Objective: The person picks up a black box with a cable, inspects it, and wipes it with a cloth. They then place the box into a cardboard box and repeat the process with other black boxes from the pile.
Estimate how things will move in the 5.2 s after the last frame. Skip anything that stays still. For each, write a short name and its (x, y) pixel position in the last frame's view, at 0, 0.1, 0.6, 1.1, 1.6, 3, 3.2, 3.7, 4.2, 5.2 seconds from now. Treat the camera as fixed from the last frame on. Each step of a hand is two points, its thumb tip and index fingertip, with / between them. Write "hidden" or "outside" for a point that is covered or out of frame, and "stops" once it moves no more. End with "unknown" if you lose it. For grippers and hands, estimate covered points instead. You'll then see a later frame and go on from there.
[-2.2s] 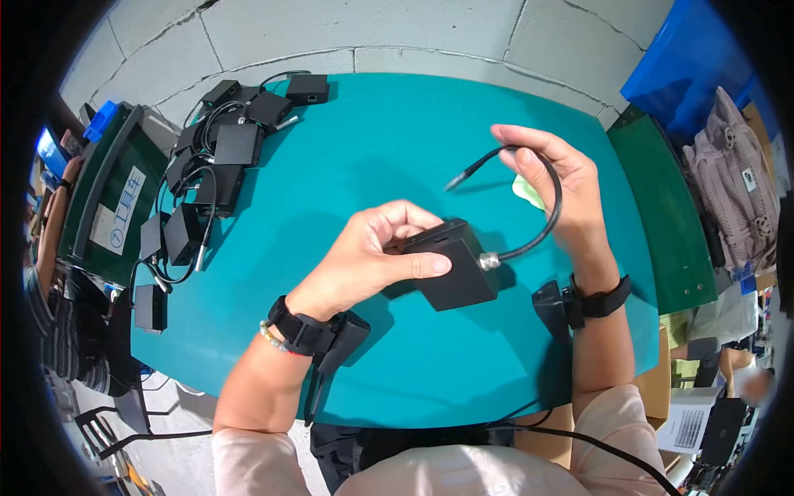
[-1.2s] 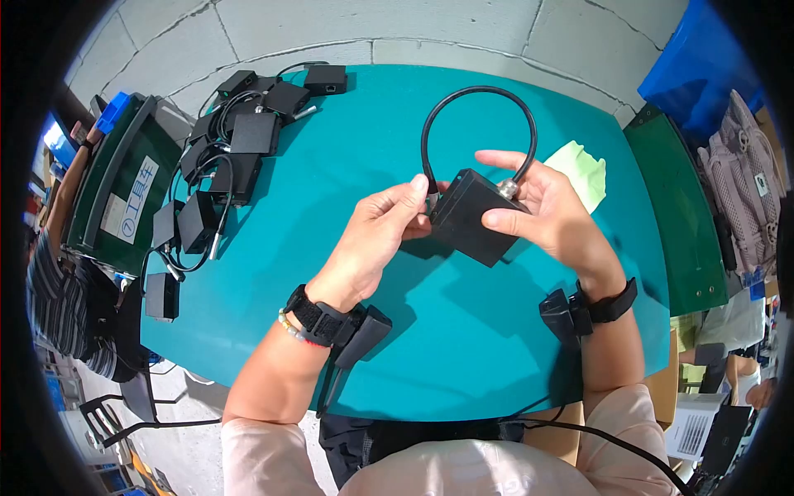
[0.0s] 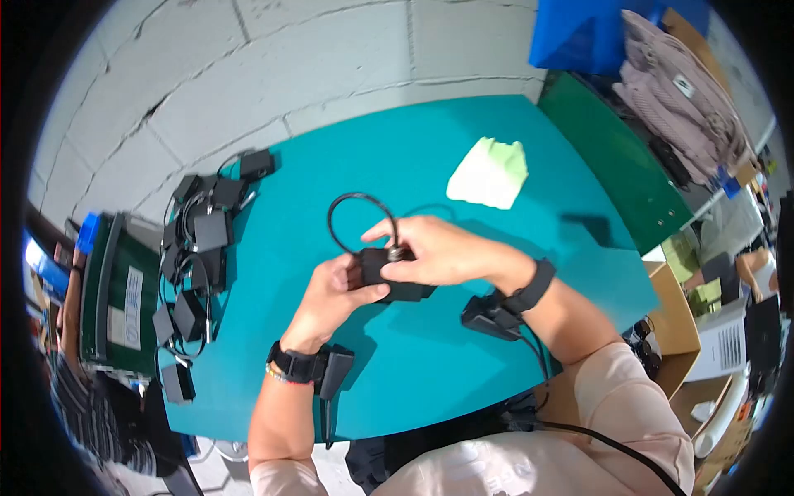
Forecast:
black box with cable: (390, 274) (395, 279) (665, 290) (610, 413) (580, 422) hidden hidden hidden hidden hidden
black box with cable: (177, 382) (177, 382) (177, 382) (177, 382) (177, 382) (177, 382) (177, 382) (177, 382) (175, 381) (398, 192)
left hand: (387, 292)/(383, 262) (388, 297)/(385, 268) (323, 250)/(337, 241) (290, 238)/(301, 232) (275, 233)/(299, 234) (315, 251)/(327, 249) (312, 253)/(319, 251) (152, 359)/(149, 353) (186, 389)/(173, 386) (381, 228)/(351, 164)
right hand: (389, 273)/(373, 242) (393, 273)/(380, 239) (677, 289)/(680, 270) (615, 404)/(615, 399) (584, 421)/(585, 416) (641, 370)/(639, 365) (675, 327)/(671, 317) (378, 261)/(366, 261) (378, 255)/(370, 261) (420, 197)/(411, 137)

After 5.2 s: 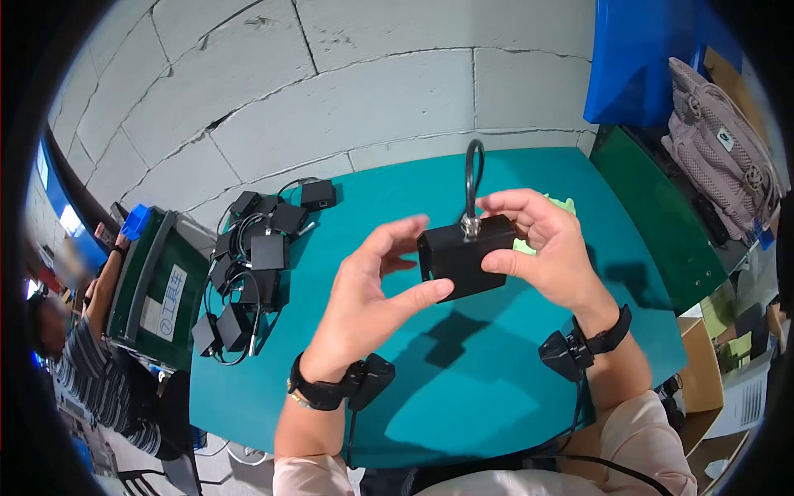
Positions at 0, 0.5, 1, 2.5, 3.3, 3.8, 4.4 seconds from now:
black box with cable: (466, 257) (452, 269) (414, 250) (430, 259) (433, 257) (399, 231) (390, 232)
light green cloth: (548, 221) (548, 221) (537, 229) (524, 225) (492, 255) (467, 295) (528, 280)
left hand: (447, 287)/(424, 222) (435, 299)/(429, 255) (418, 280)/(401, 225) (436, 290)/(422, 241) (427, 283)/(416, 246) (382, 237)/(399, 230) (354, 228)/(386, 216)
right hand: (485, 263)/(482, 205) (473, 270)/(469, 229) (539, 248)/(539, 231) (522, 225)/(523, 208) (498, 241)/(485, 225) (475, 274)/(465, 260) (517, 248)/(526, 224)

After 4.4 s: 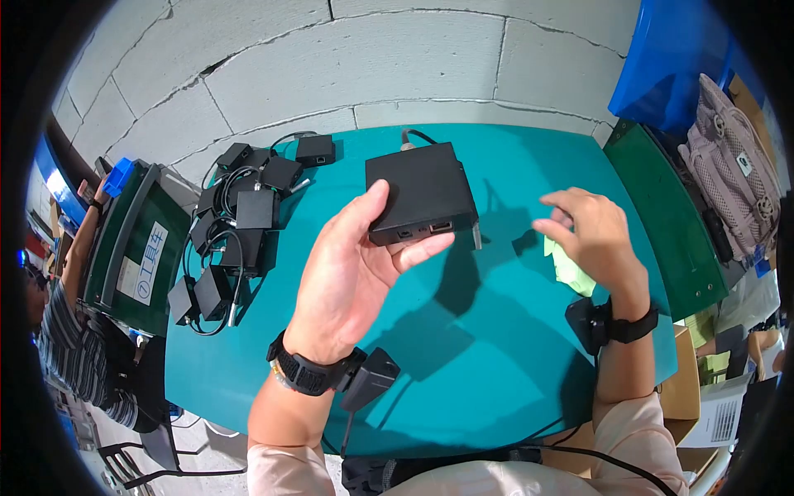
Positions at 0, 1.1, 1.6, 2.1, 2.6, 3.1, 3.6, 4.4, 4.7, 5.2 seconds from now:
black box with cable: (419, 193) (450, 219) (456, 223) (469, 227) (469, 227) (468, 224) (469, 225) (476, 207) stops
left hand: (375, 183)/(413, 174) (430, 208)/(434, 213) (436, 217)/(441, 209) (466, 235)/(451, 218) (490, 292)/(451, 209) (483, 282)/(448, 209) (482, 287)/(452, 210) (377, 182)/(465, 203) (385, 182)/(468, 202) (393, 187)/(467, 198)
right hand: (543, 230)/(554, 206) (568, 173)/(544, 181) (550, 189)/(533, 197) (552, 189)/(537, 193) (554, 187)/(539, 192) (540, 199)/(503, 180) (502, 245)/(493, 203) (535, 197)/(506, 215) stops

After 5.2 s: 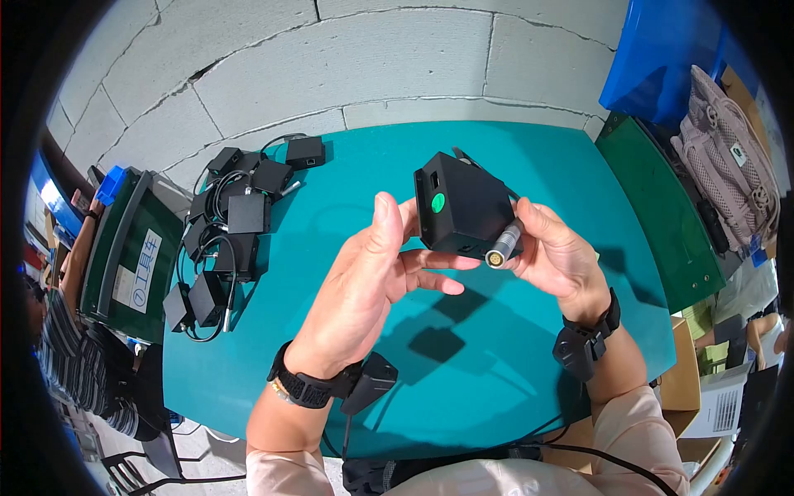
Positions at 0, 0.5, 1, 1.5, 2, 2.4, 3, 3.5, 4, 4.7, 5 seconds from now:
black box with cable: (464, 206) (460, 208) (462, 207) (461, 207) (462, 209) (467, 229) (465, 237) (465, 238) (463, 233) stops
left hand: (378, 188)/(455, 197) (369, 183)/(457, 202) (368, 183)/(454, 204) (377, 187)/(457, 200) (373, 181)/(453, 200) (392, 194)/(448, 214) (400, 199)/(444, 224) (399, 203)/(440, 228) (398, 196)/(443, 221) (476, 296)/(452, 210) (477, 298)/(453, 210)
right hand: (529, 191)/(495, 210) (525, 191)/(492, 208) (524, 190)/(490, 209) (521, 195)/(494, 215) (517, 197)/(489, 211) (520, 230)/(488, 196) (516, 258)/(488, 196) (516, 261)/(490, 196) (508, 269)/(492, 196) (497, 267)/(495, 195) (497, 264)/(491, 195)

